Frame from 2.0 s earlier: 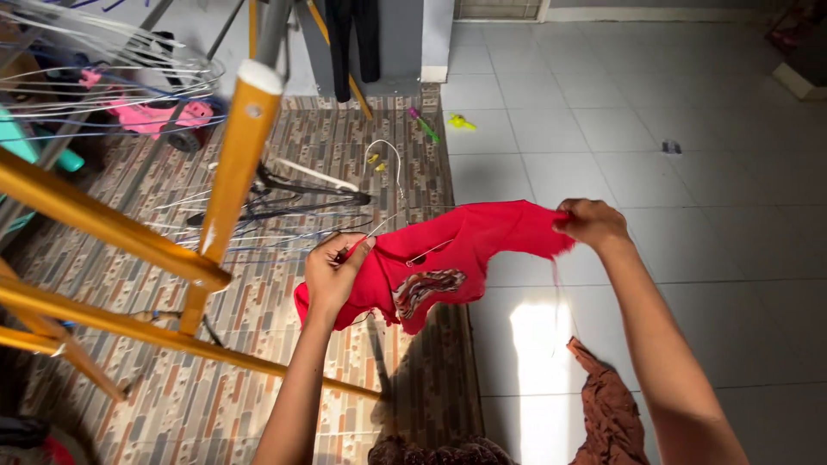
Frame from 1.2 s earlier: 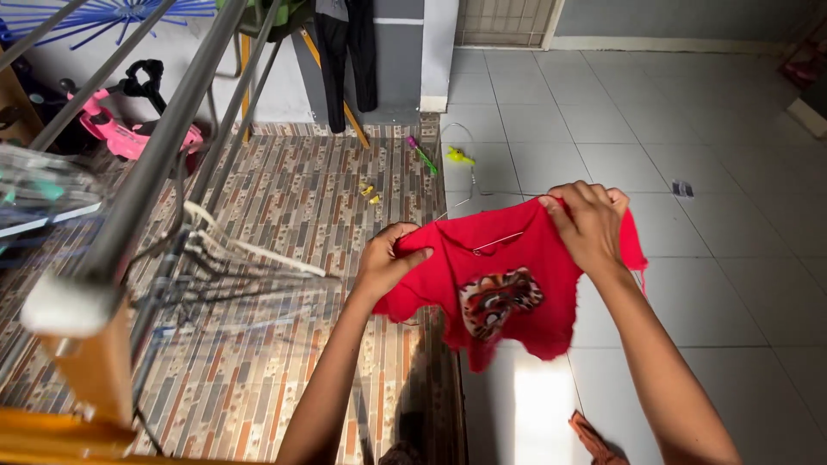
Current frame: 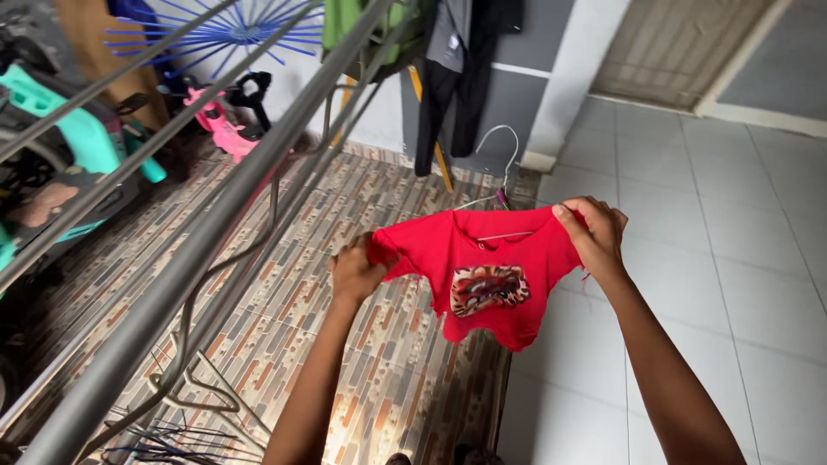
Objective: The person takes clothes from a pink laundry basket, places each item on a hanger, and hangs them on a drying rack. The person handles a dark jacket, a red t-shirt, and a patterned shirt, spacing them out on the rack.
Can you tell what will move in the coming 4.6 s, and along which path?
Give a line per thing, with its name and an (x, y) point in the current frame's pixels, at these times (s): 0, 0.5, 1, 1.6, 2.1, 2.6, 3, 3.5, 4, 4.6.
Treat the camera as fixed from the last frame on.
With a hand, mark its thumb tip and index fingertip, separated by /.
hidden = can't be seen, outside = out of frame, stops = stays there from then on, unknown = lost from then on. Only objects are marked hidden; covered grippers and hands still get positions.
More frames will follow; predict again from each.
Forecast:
red t-shirt with printed mask: (488, 267) (461, 176) (432, 118) outside outside outside outside outside outside outside
thin wire hanger: (501, 194) (477, 105) (439, 30) outside outside outside outside outside outside outside
left hand: (383, 269)/(370, 234) (402, 184)/(396, 181) (375, 99)/(369, 101) (334, 12)/(312, 15) (336, 1)/(339, 13) outside outside (323, 4)/(321, 9) outside outside
right hand: (556, 208)/(556, 213) (517, 114)/(517, 119) (473, 54)/(473, 59) outside outside outside outside outside outside outside

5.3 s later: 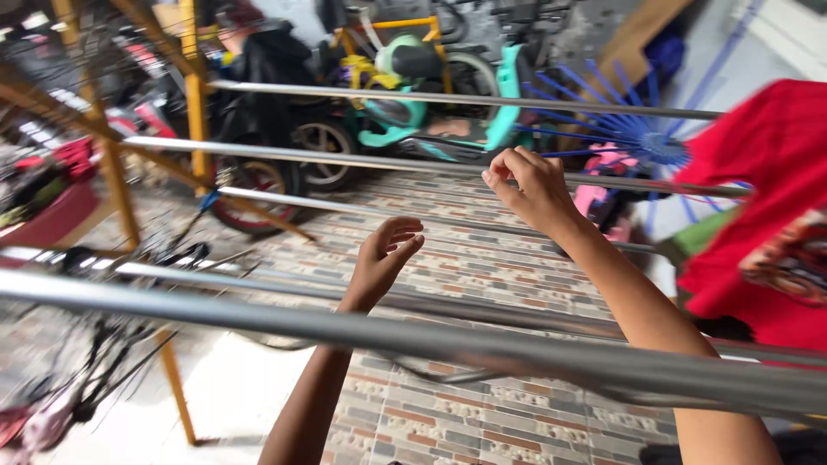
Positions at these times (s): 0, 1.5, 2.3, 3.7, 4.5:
left hand: (424, 239)/(421, 224) outside outside outside outside
right hand: (491, 179)/(496, 179) outside outside outside outside

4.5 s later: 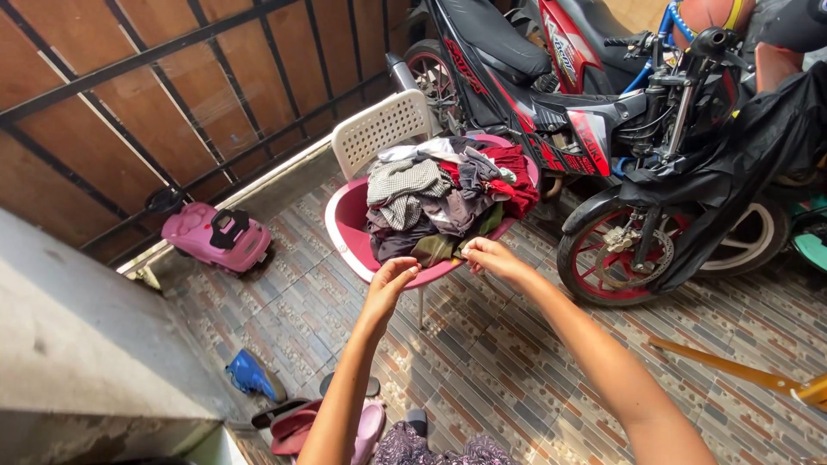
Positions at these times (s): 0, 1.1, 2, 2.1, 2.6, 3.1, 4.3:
black-and-white checkered shorts: (406, 189) (406, 195) (414, 193) (413, 185) (365, 149) (368, 163) (619, 207)
left hand: (417, 268)/(415, 258) (433, 214)/(426, 199) (380, 168)/(392, 171) (379, 155)/(390, 163) (305, 72)/(315, 59) (323, 62)/(332, 53) (530, 167)/(538, 177)
right hand: (466, 253)/(463, 254) (476, 190)/(483, 166) (479, 181)/(489, 172) (480, 180)/(490, 170) (474, 182)/(484, 172) (402, 165)/(394, 158) (573, 241)/(566, 222)

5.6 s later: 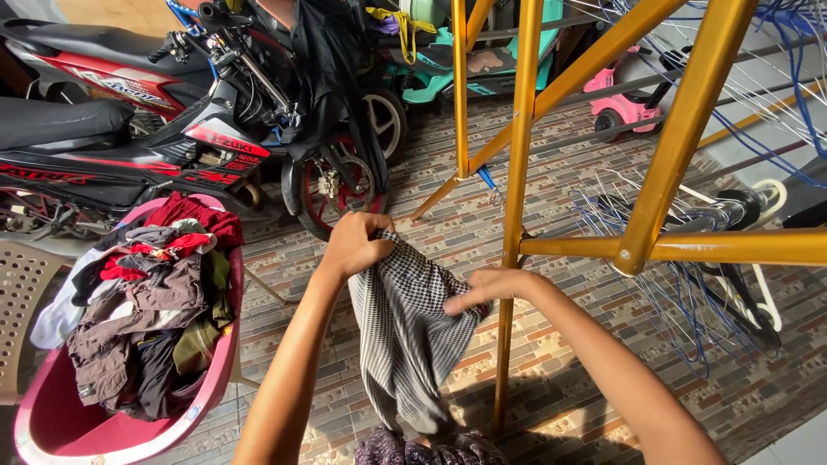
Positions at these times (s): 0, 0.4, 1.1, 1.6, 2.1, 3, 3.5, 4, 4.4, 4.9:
black-and-white checkered shorts: (407, 329) (434, 320) (457, 302) (444, 315) (501, 360) (470, 333) (490, 346) (539, 383) (571, 412) (610, 417)
left hand: (388, 248)/(390, 246) (385, 291)/(373, 293) (377, 228)/(379, 223) (389, 250)/(400, 241) (510, 317)/(539, 257) (517, 283)/(511, 275) (465, 276)/(460, 269) (491, 298)/(484, 297) (546, 329)/(557, 332) (614, 333)/(624, 324)
right hand: (448, 309)/(469, 302) (476, 269)/(475, 261) (584, 283)/(564, 253) (530, 302)/(533, 290) (531, 303)/(532, 298) (485, 322)/(507, 308) (602, 325)/(622, 311) (632, 380)/(643, 361) (697, 434)/(702, 421) (693, 440)/(699, 423)

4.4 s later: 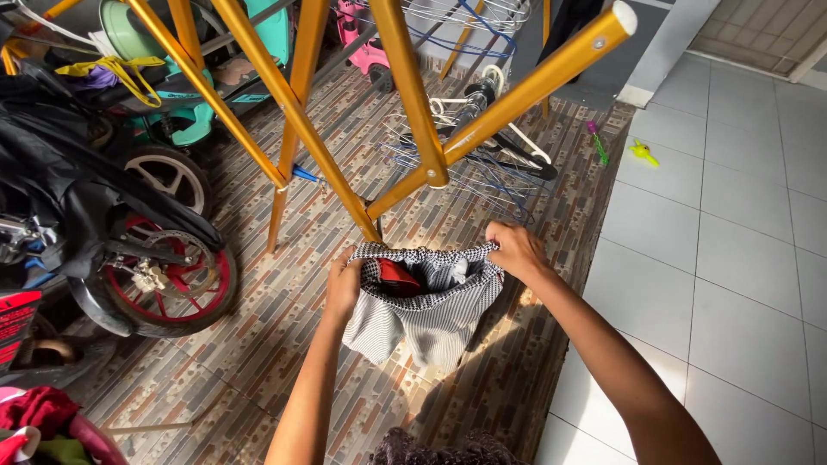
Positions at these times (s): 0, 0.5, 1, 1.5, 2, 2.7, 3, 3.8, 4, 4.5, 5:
black-and-white checkered shorts: (420, 304) (438, 285) (418, 290) (409, 293) (411, 293) (412, 297) (415, 296) (485, 301) (507, 311) (555, 352) (541, 394)
silver wire hanger: hidden hidden hidden hidden (466, 158) (472, 165) (526, 201) (539, 267) (581, 269) (634, 303) (636, 305)
left hand: (358, 262)/(368, 258) (395, 228)/(400, 217) (386, 240)/(393, 233) (366, 256)/(373, 253) (376, 249)/(380, 245) (376, 252)/(377, 243) (383, 238)/(380, 241) (448, 214)/(446, 209) (440, 247)/(446, 248) (443, 287)/(447, 300) (438, 329)/(426, 338)
right hand: (494, 253)/(492, 242) (489, 257)/(488, 245) (475, 180)/(471, 169) (469, 174)/(468, 172) (454, 163)/(450, 164) (472, 155)/(485, 170) (541, 200)/(554, 213) (539, 265)/(532, 276) (579, 265)/(566, 269) (621, 298)/(635, 320) (619, 291)/(629, 317)

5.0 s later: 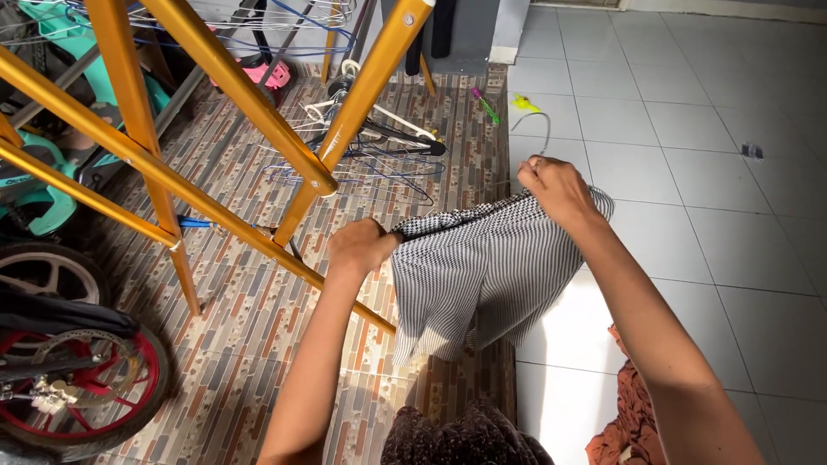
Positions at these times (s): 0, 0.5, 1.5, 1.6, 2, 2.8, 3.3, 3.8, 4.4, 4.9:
black-and-white checkered shorts: (488, 271) (444, 298) (509, 311) (533, 304) (613, 249) (583, 138) (524, 62) (512, 15) outside outside
silver wire hanger: (532, 171) (485, 197) (556, 220) (575, 224) (665, 176) (619, 65) (544, 4) outside outside outside
left hand: (388, 250)/(382, 264) (368, 252)/(365, 256) (443, 252)/(444, 249) (470, 241)/(470, 238) (552, 213)/(538, 190) (523, 97)/(517, 93) (476, 46)/(470, 51) (476, 1)/(468, 17) outside outside
right hand: (518, 166)/(534, 189) (479, 190)/(485, 205) (546, 218)/(557, 235) (570, 224)/(576, 243) (666, 170)/(672, 194) (622, 53)/(619, 67) outside/(545, 6) outside outside outside

